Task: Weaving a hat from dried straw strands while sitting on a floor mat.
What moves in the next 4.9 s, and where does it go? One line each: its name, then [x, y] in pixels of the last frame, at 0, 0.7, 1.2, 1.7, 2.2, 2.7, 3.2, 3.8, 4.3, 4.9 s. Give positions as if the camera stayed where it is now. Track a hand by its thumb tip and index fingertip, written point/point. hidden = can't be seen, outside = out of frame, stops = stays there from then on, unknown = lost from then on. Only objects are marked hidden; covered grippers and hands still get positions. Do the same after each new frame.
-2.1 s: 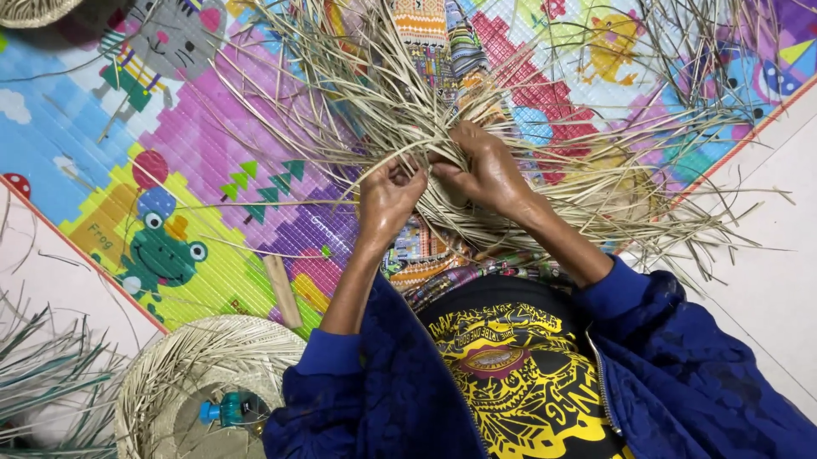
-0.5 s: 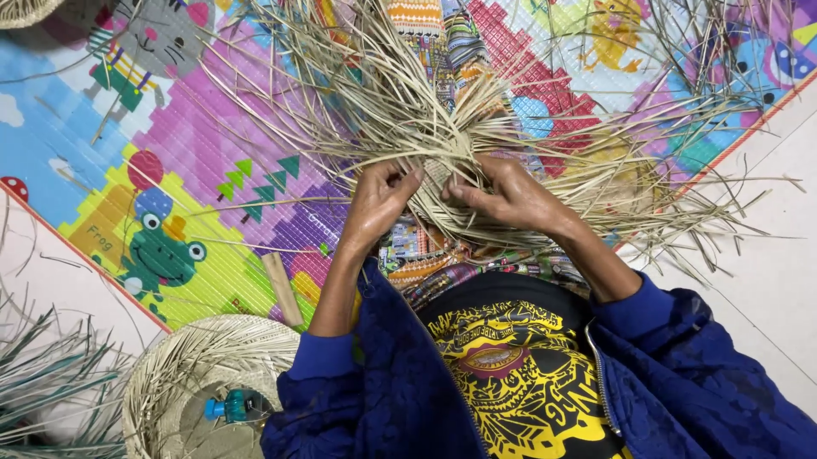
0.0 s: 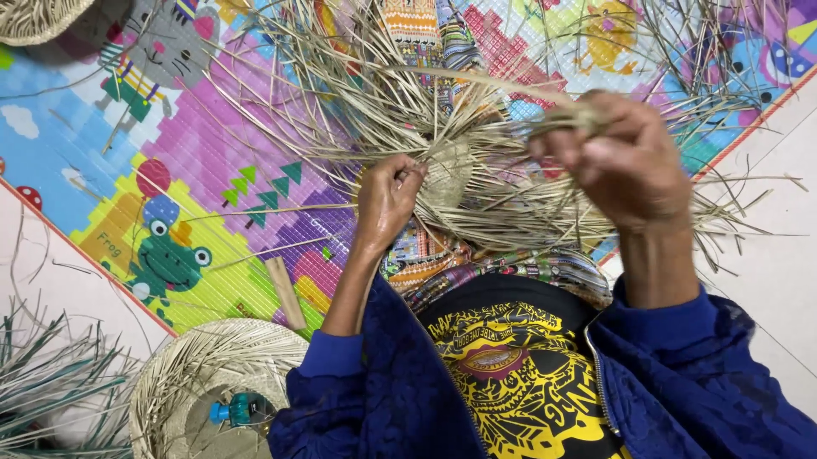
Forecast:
partly woven straw hat with long loose strands: [447, 172] [446, 172] [442, 178] [438, 180] [445, 177] [438, 172] [437, 163] [428, 172] stops
left hand: [418, 169]/[418, 176] [421, 172]/[416, 173] [387, 142]/[381, 143] [280, 176]/[288, 195] [414, 195]/[409, 186] [408, 184]/[404, 180] [410, 174]/[417, 169] [414, 179]/[411, 178] [419, 184]/[409, 182] [384, 212]/[374, 195]
right hand: [586, 147]/[577, 137] [500, 218]/[505, 190] [441, 222]/[457, 219] [436, 222]/[452, 222] [437, 224]/[452, 224] [438, 219]/[452, 219] [433, 216]/[448, 213] [423, 177]/[412, 157] [431, 177]/[420, 161] [421, 169]/[433, 162]

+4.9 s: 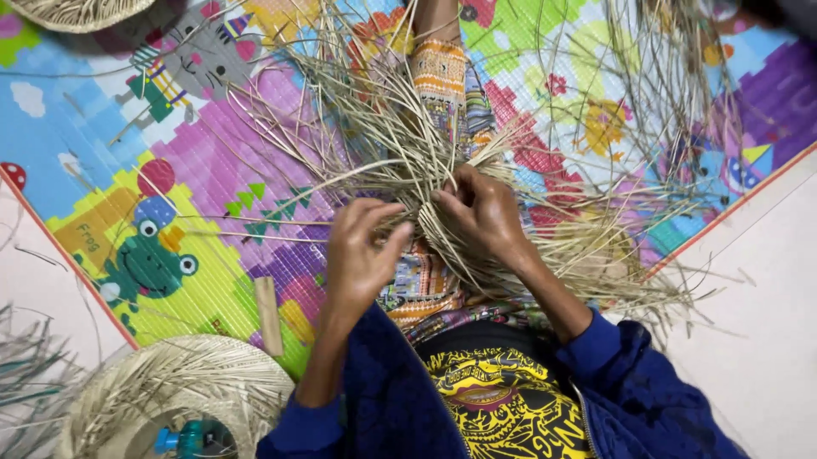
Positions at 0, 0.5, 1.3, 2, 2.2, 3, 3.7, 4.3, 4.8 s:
left hand: [403, 227]/[396, 211] [433, 203]/[433, 188] [399, 185]/[402, 191] [409, 201]/[408, 205] [409, 204]/[408, 209] [406, 205]/[412, 197] [430, 211]/[430, 209] [432, 212]/[432, 214] [424, 200]/[426, 200]
right hand: [437, 198]/[449, 195] [292, 322]/[300, 320] [438, 204]/[448, 193] [435, 215]/[446, 219] [436, 214]/[447, 217] [422, 197]/[422, 189] [448, 226]/[451, 220] [447, 220]/[449, 218] [446, 185]/[452, 177]

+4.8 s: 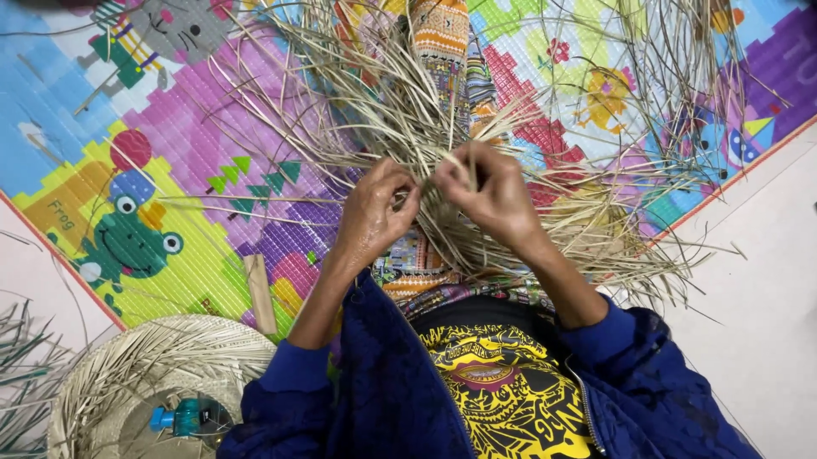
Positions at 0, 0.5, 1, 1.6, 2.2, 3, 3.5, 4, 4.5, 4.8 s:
left hand: [411, 192]/[413, 192] [412, 194]/[414, 194] [419, 192]/[418, 194] [423, 186]/[422, 185] [416, 184]/[415, 178] [419, 189]/[415, 191] [424, 183]/[422, 182] [427, 181]/[427, 174] [420, 181]/[411, 184] [423, 182]/[419, 189]
right hand: [436, 178]/[442, 169] [432, 208]/[435, 205] [446, 201]/[448, 187] [448, 154]/[450, 162] [432, 197]/[438, 187] [442, 210]/[447, 208] [452, 160]/[459, 154] [436, 184]/[442, 172] [462, 195]/[467, 181] [444, 223]/[445, 221]

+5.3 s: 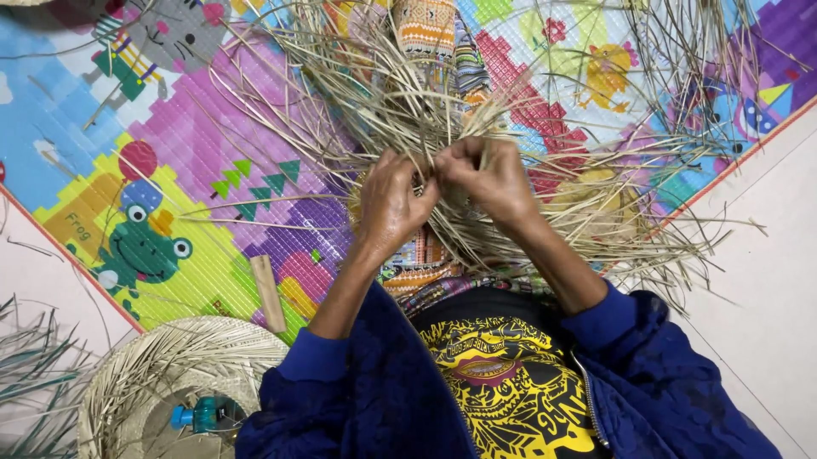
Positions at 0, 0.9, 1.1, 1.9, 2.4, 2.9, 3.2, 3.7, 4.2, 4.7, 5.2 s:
partly woven straw hat with long loose strands: [447, 181] [444, 164] [444, 169] [450, 172] [453, 180] [439, 180] [440, 184] [439, 181] [442, 177] [436, 180] [433, 181]
left hand: [430, 178]/[428, 175] [416, 163]/[410, 165] [420, 169]/[415, 169] [421, 164]/[422, 164] [435, 169]/[429, 161] [359, 111]/[351, 110] [268, 136]/[264, 144] [422, 187]/[411, 176] [415, 182]/[409, 179] [412, 172]/[420, 179] [411, 173]/[413, 176]
right hand: [441, 162]/[449, 166] [447, 183]/[453, 184] [447, 200]/[454, 199] unknown

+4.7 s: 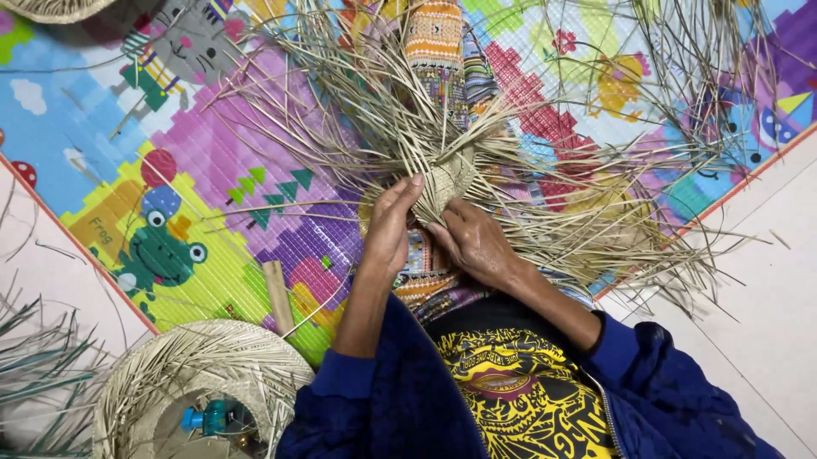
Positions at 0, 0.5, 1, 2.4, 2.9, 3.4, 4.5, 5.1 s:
left hand: [421, 177]/[429, 183] [420, 178]/[422, 180] [429, 185]/[424, 197] [430, 195]/[426, 187] [403, 186]/[416, 186] [419, 197]/[418, 182] [421, 190]/[423, 182] [417, 188]/[418, 184]
right hand: [431, 230]/[450, 232] [431, 235]/[449, 233] [443, 183]/[433, 171] [453, 188]/[431, 172] [453, 186]/[436, 177] [454, 190]/[438, 180] [448, 185]/[436, 174] [446, 185]/[434, 173]

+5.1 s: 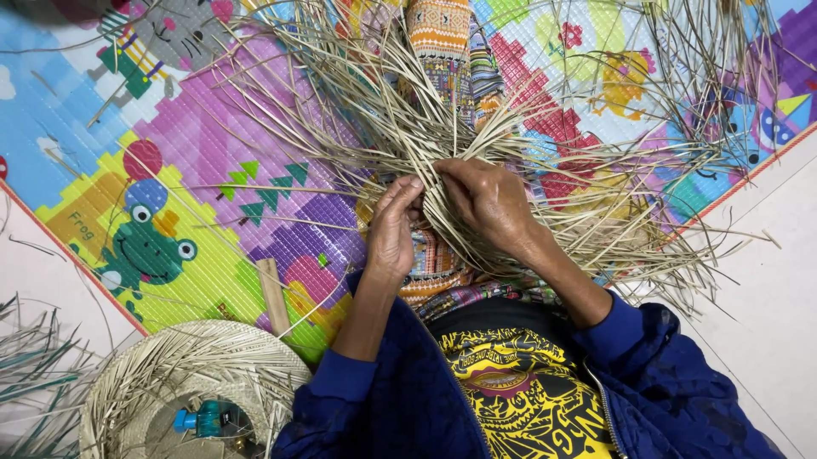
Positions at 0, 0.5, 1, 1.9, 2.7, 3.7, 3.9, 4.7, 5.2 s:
left hand: [421, 182]/[421, 179] [418, 189]/[417, 179] [423, 167]/[426, 158] [210, 150]/[141, 158] [434, 179]/[430, 186] [412, 188]/[406, 188] [414, 193]/[409, 193] [411, 204]/[415, 198] [408, 201]/[416, 199]
right hand: [451, 180]/[439, 167] [441, 180]/[448, 172] [446, 177]/[441, 169] [449, 189]/[444, 172] [442, 147]/[440, 144] [429, 227]/[433, 205] [437, 226]/[438, 207] [424, 184]/[421, 179] [424, 194]/[427, 186]

